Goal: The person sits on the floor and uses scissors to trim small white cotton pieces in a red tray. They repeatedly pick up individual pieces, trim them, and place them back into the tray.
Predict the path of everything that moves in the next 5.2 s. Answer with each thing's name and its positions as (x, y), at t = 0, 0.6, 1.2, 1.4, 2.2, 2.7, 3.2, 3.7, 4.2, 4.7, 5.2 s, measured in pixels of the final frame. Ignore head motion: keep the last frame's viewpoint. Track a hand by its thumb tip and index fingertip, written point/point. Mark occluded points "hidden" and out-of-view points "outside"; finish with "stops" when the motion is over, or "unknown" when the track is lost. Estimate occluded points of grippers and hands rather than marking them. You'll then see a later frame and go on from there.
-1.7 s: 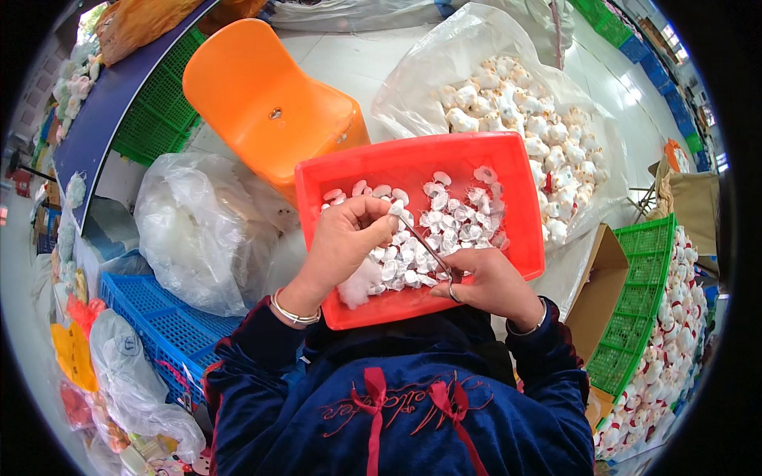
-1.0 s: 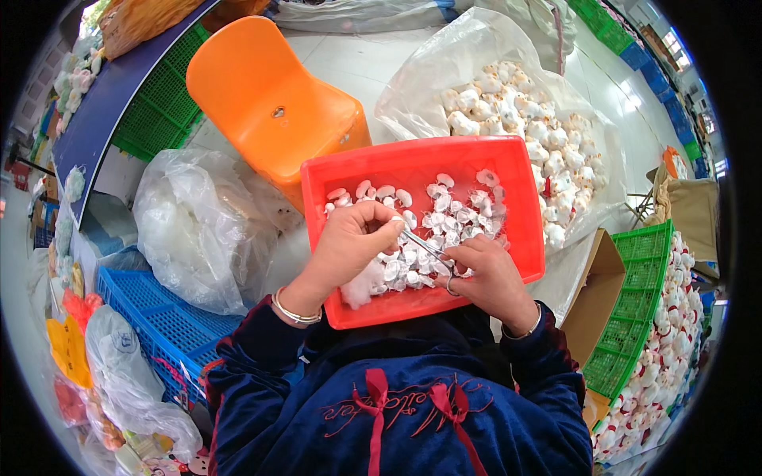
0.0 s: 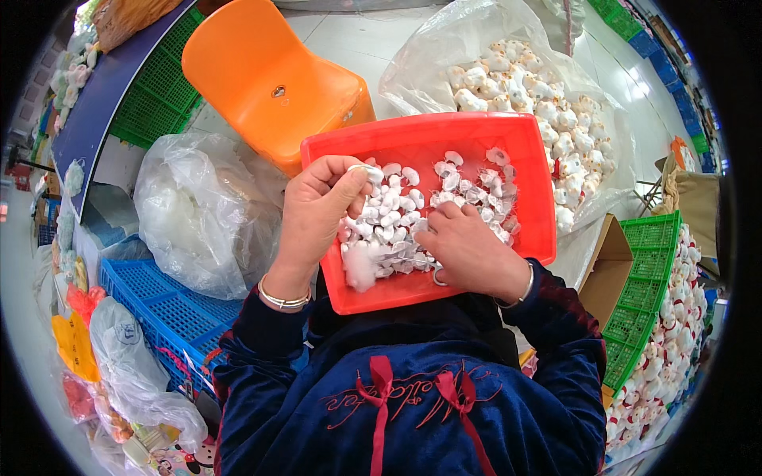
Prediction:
metal scissors: (437, 274) (430, 242) (456, 213) (451, 223) (449, 222) (453, 224) (456, 227) (449, 231) (451, 223) (457, 217) (449, 225)
small white fabric piece: (370, 174) (354, 162) (385, 187) (396, 199) (385, 201) (393, 205) (388, 208) (395, 212) (396, 207) (382, 205) (398, 206)
wad of white cotton stuffing: (361, 264) (357, 230) (418, 189) (418, 210) (412, 210) (419, 209) (412, 213) (414, 220) (419, 212) (416, 207) (420, 216)
left hand: (353, 170)/(360, 172) (340, 167)/(350, 169) (382, 191)/(387, 185) (397, 207)/(402, 200) (390, 207)/(394, 200) (394, 208)/(400, 203) (387, 215)/(394, 206) (399, 218)/(404, 214) (398, 215)/(401, 207) (391, 213)/(395, 206) (394, 208)/(400, 201)
right hand: (445, 268)/(428, 241) (462, 279)/(452, 235) (479, 245)/(478, 219) (470, 254)/(467, 226) (480, 261)/(479, 214) (477, 254)/(474, 226) (481, 256)/(479, 228) (471, 260)/(466, 229) (484, 260)/(480, 221) (484, 261)/(483, 210) (477, 258)/(474, 229)

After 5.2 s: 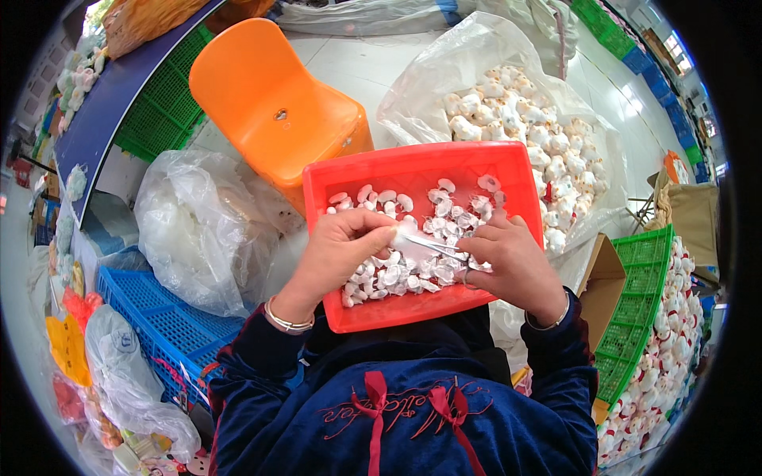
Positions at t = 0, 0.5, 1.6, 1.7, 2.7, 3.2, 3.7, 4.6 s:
metal scissors: (441, 249) (434, 239) (445, 236) (445, 237) (426, 235) stops
small white fabric piece: (393, 231) (385, 223) (370, 224) (371, 226) (367, 223) (378, 219) (380, 220) (387, 220)
wad of white cotton stuffing: (413, 240) (408, 228) (396, 224) stops
left hand: (389, 233)/(394, 226) (381, 223)/(385, 222) (381, 231)/(384, 225) (381, 230)/(383, 224) (373, 230)/(378, 219) (376, 229)/(381, 225) (373, 220)/(382, 216) (377, 220)/(384, 215)
right hand: (467, 280)/(464, 252) (466, 269)/(462, 235) (468, 275)/(461, 234) (468, 273)/(464, 229) (460, 271)/(456, 233) (463, 266)/(459, 226) (462, 270)/(457, 233) (457, 268)/(453, 240)

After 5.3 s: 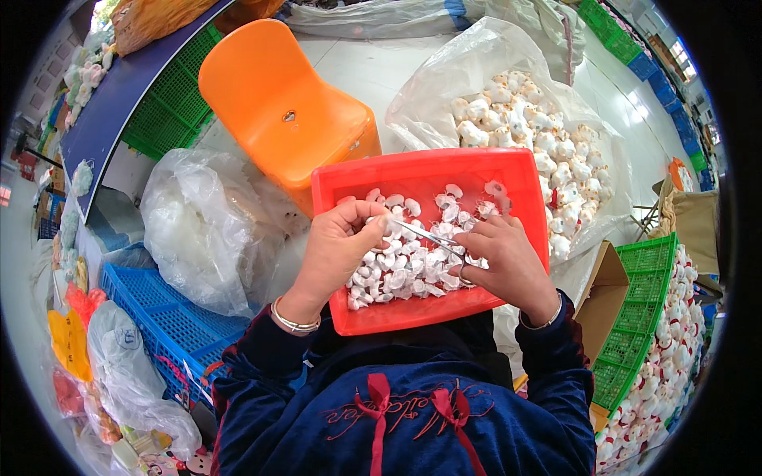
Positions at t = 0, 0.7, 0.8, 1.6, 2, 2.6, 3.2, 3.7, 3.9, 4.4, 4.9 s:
metal scissors: (435, 239) (392, 254) (395, 249) (403, 236) (417, 243) (405, 240) (424, 238) (424, 238) (428, 238) (443, 234) (431, 240)
small white fabric piece: (385, 220) (384, 199) (381, 194) (369, 197) (364, 201) (371, 200) (380, 215) (382, 218) (380, 216) (375, 221) (382, 222)
left hand: (380, 221)/(386, 214) (379, 213)/(376, 197) (374, 211)/(372, 190) (368, 211)/(370, 198) (371, 212)/(376, 202) (372, 212)/(375, 201) (380, 216)/(390, 213) (379, 224)/(391, 210) (379, 221)/(384, 217) (382, 229)/(385, 221) (386, 229)/(388, 215)
right hand: (459, 273)/(456, 244) (379, 296)/(385, 292) (385, 288)/(394, 276) (414, 280)/(424, 258) (425, 283)/(437, 249) (412, 286)/(422, 267) (447, 274)/(449, 242) (448, 281)/(448, 240) (453, 275)/(454, 245) (464, 275)/(464, 239) (457, 278)/(460, 247)

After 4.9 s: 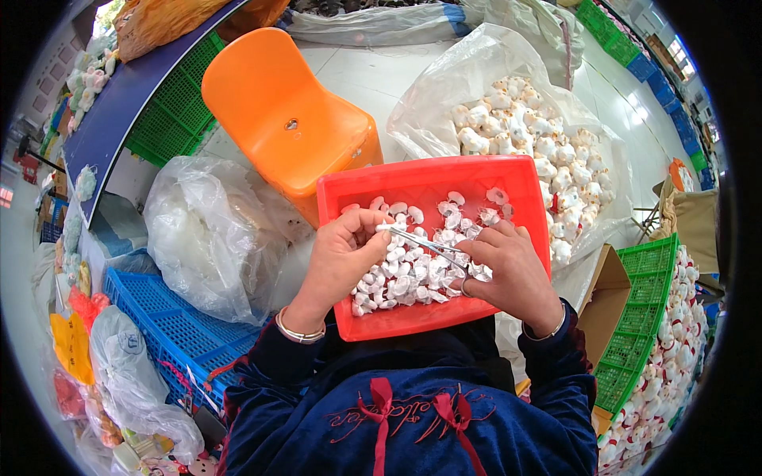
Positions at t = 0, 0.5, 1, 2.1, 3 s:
metal scissors: (433, 246) (444, 256) (560, 193) (565, 169) (559, 169)
small white fabric piece: (386, 228) (405, 236) hidden hidden hidden
red plastic tray: (433, 244) (433, 244) (442, 240) (454, 248) (458, 248)
left hand: (389, 236)/(392, 222) (396, 238)/(399, 234) (284, 175)/(291, 175) (200, 243)/(195, 247) (180, 230)/(177, 234)
right hand: (460, 283)/(462, 253) (471, 286)/(469, 254) (546, 213)/(549, 202) (549, 181)/(545, 182) (547, 177)/(545, 181)

